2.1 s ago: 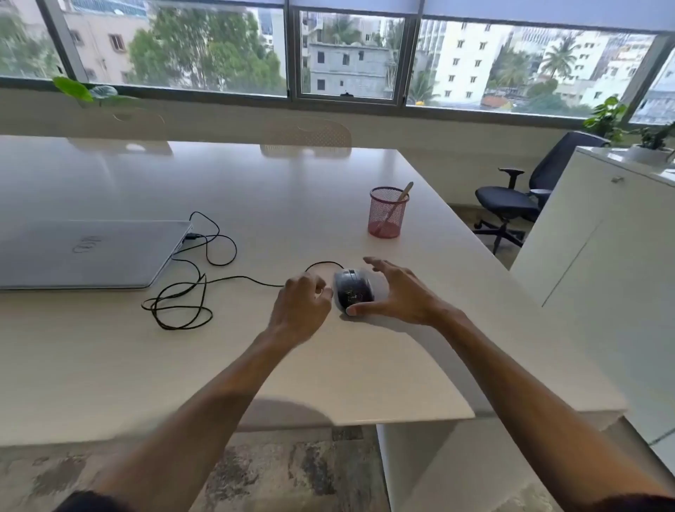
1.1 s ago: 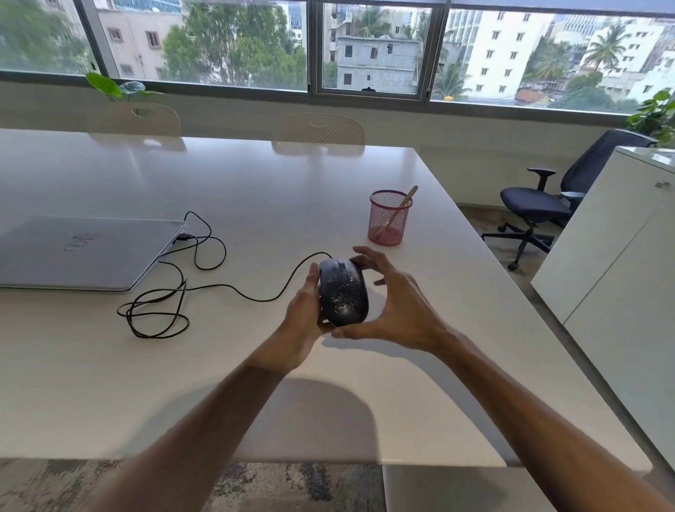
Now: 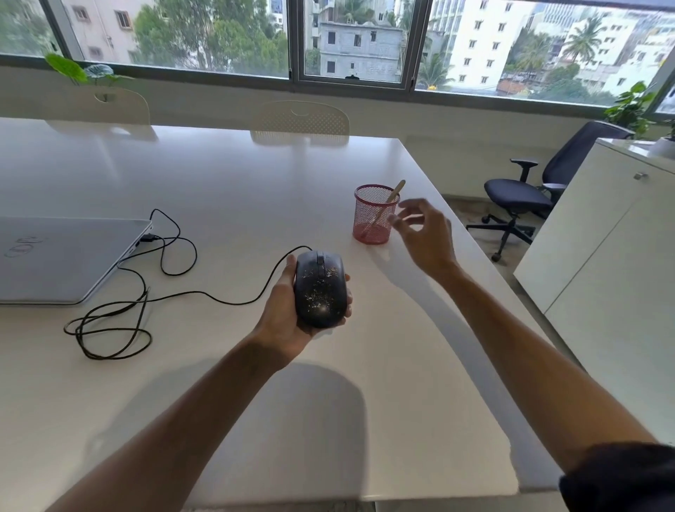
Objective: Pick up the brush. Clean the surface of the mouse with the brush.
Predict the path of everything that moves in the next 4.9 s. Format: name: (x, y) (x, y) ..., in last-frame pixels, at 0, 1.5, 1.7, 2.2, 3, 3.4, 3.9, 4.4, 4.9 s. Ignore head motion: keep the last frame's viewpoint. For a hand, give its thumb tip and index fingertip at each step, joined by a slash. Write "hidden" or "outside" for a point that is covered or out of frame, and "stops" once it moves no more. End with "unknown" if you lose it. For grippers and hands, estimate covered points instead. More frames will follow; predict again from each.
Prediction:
black wired computer mouse: (321, 288) (322, 316) (320, 339) (333, 464) outside outside outside outside outside
wooden-handled brush with purple bristles: (384, 208) (423, 192) (431, 221) (484, 371) outside hidden hidden hidden outside
left hand: (299, 254)/(348, 282) (295, 272)/(353, 309) (291, 292)/(354, 332) (295, 399)/(384, 433) outside outside outside outside outside
right hand: (390, 214)/(399, 207) (459, 167)/(462, 171) (448, 202)/(465, 195) (525, 344)/(519, 344) unknown

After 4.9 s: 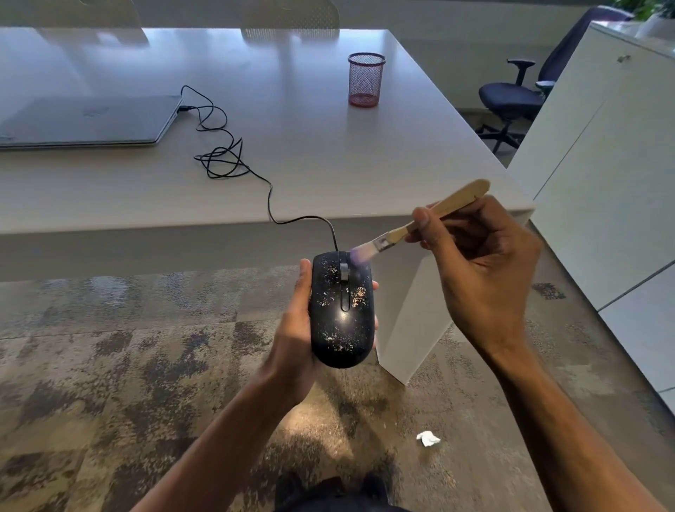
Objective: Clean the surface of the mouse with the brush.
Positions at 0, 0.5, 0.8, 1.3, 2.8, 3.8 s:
black wired computer mouse: (342, 308) (341, 303) (344, 301) (346, 299) (348, 284) (349, 284)
wooden-handled brush with purple bristles: (420, 223) (442, 229) (431, 243) (445, 254) (448, 295) (425, 311)
left hand: (309, 266)/(368, 285) (307, 260)/(367, 273) (310, 260)/(369, 276) (310, 260)/(361, 267) (312, 247)/(362, 256) (312, 248)/(360, 256)
right hand: (423, 213)/(431, 203) (445, 216)/(452, 212) (438, 229)/(443, 220) (447, 242)/(454, 233) (451, 289)/(461, 278) (422, 308)/(437, 294)

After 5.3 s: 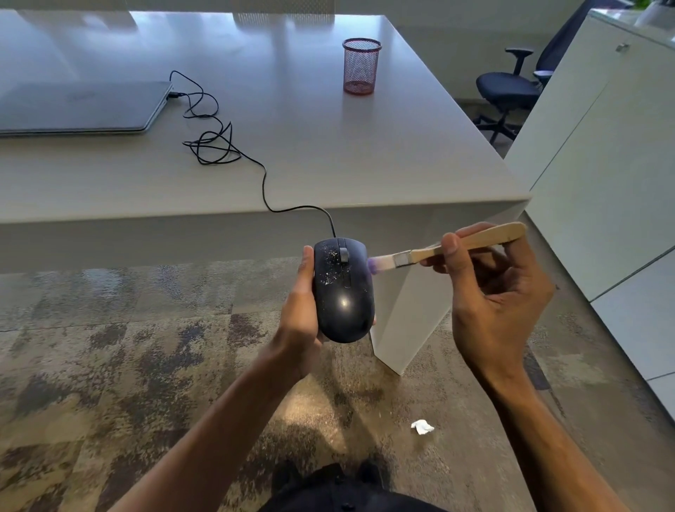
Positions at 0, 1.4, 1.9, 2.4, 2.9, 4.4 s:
black wired computer mouse: (344, 289) (351, 299) (352, 304) (349, 303) (351, 304) (354, 309)
wooden-handled brush with purple bristles: (447, 247) (434, 221) (417, 220) (382, 292) (380, 263) (400, 208)
left hand: (307, 251)/(355, 262) (318, 257)/(367, 272) (320, 260)/(370, 276) (316, 263)/(367, 278) (317, 261)/(359, 277) (319, 265)/(360, 279)
right hand: (447, 239)/(458, 235) (440, 204)/(446, 200) (424, 201)/(430, 194) (373, 283)/(376, 274) (376, 244)/(379, 236) (392, 195)/(401, 184)

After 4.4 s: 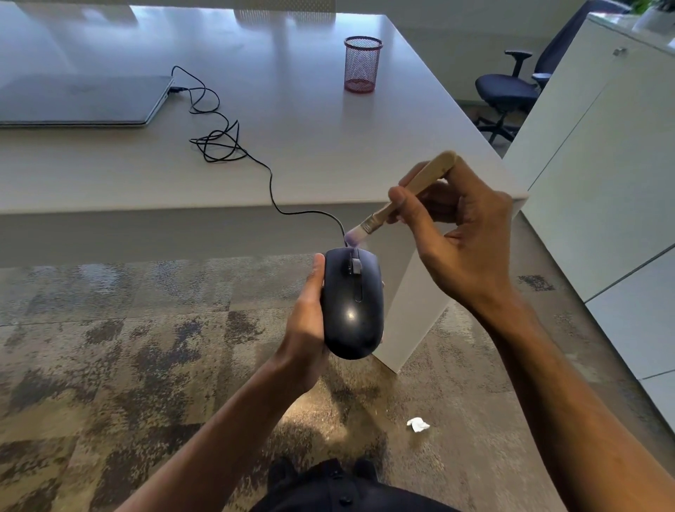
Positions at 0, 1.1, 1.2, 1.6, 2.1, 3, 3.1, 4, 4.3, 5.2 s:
black wired computer mouse: (353, 302) (343, 302) (341, 302) (337, 302) (336, 299) (339, 291) (341, 292) (338, 281) (336, 281) (332, 274)
wooden-handled brush with purple bristles: (401, 201) (389, 210) (390, 204) (386, 198) (368, 209) (406, 202) (411, 196) (407, 206) (407, 202) (382, 201)
left hand: (320, 257)/(359, 273) (313, 259)/(356, 274) (311, 259)/(356, 273) (305, 257)/(348, 272) (305, 254)/(349, 266) (311, 247)/(358, 265) (313, 246)/(357, 263) (305, 236)/(349, 257) (305, 237)/(351, 256) (302, 230)/(338, 247)
right hand: (394, 188)/(402, 177) (385, 191)/(392, 181) (385, 185)/(395, 177) (379, 184)/(391, 176) (366, 190)/(377, 181) (403, 184)/(416, 174) (408, 181)/(420, 172) (410, 184)/(421, 176) (411, 182)/(422, 180) (371, 190)/(388, 181)

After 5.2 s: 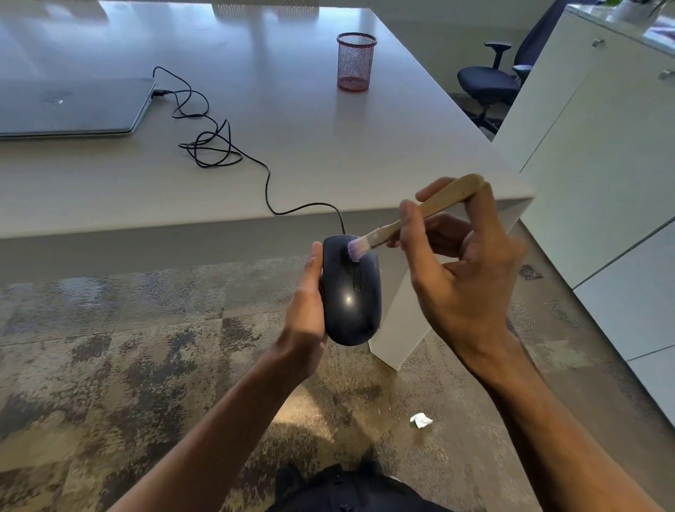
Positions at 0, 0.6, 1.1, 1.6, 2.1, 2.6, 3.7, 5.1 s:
black wired computer mouse: (351, 289) (344, 284) (337, 278) (336, 274) (336, 270) (336, 270) (333, 271) (338, 279)
wooden-handled brush with purple bristles: (416, 217) (389, 224) (391, 218) (396, 225) (402, 228) (394, 242) (419, 235) (417, 181)
left hand: (319, 246)/(353, 259) (311, 243)/(349, 254) (304, 237)/(342, 249) (302, 235)/(340, 246) (305, 232)/(350, 245) (305, 233)/(349, 245) (300, 232)/(344, 244) (305, 236)/(356, 250)
right hand: (404, 206)/(421, 196) (381, 212)/(394, 199) (383, 204)/(392, 186) (388, 212)/(399, 194) (400, 211)/(411, 200) (390, 226)/(400, 213) (420, 220)/(432, 215) (419, 162)/(431, 157)

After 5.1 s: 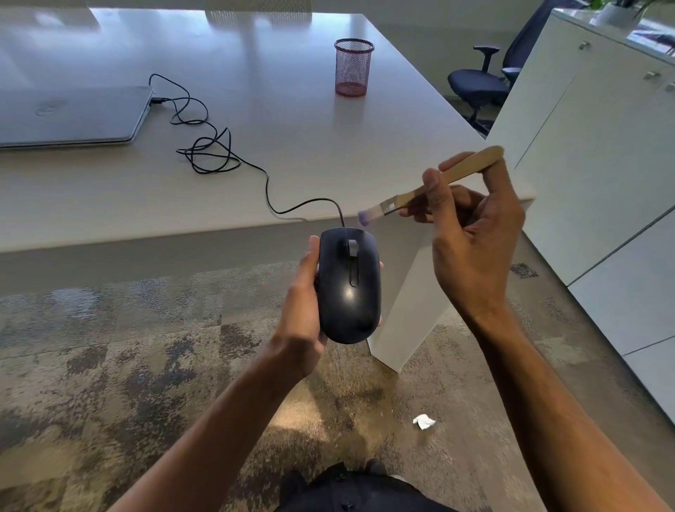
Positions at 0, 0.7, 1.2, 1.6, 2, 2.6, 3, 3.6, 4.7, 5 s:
black wired computer mouse: (349, 285) (353, 284) (347, 280) (342, 273) (336, 271) (339, 278) (341, 282) (348, 288) (350, 288) (344, 281)
wooden-handled brush with purple bristles: (430, 187) (406, 188) (381, 237) (382, 275) (438, 263) (448, 229) (444, 216) (437, 204) (421, 198) (411, 216)
left hand: (316, 242)/(365, 255) (323, 241)/(365, 251) (309, 240)/(351, 252) (307, 238)/(344, 248) (301, 234)/(341, 248) (309, 237)/(361, 253) (310, 240)/(365, 255) (313, 245)/(357, 261) (315, 246)/(358, 257) (309, 242)/(353, 253)
right hand: (432, 168)/(444, 163) (401, 177)/(416, 167) (378, 226)/(386, 214) (381, 268)/(387, 251) (435, 254)/(443, 238) (454, 212)/(462, 204) (455, 196)/(463, 192) (438, 180)/(457, 175) (419, 180)/(442, 165) (406, 196)/(430, 180)

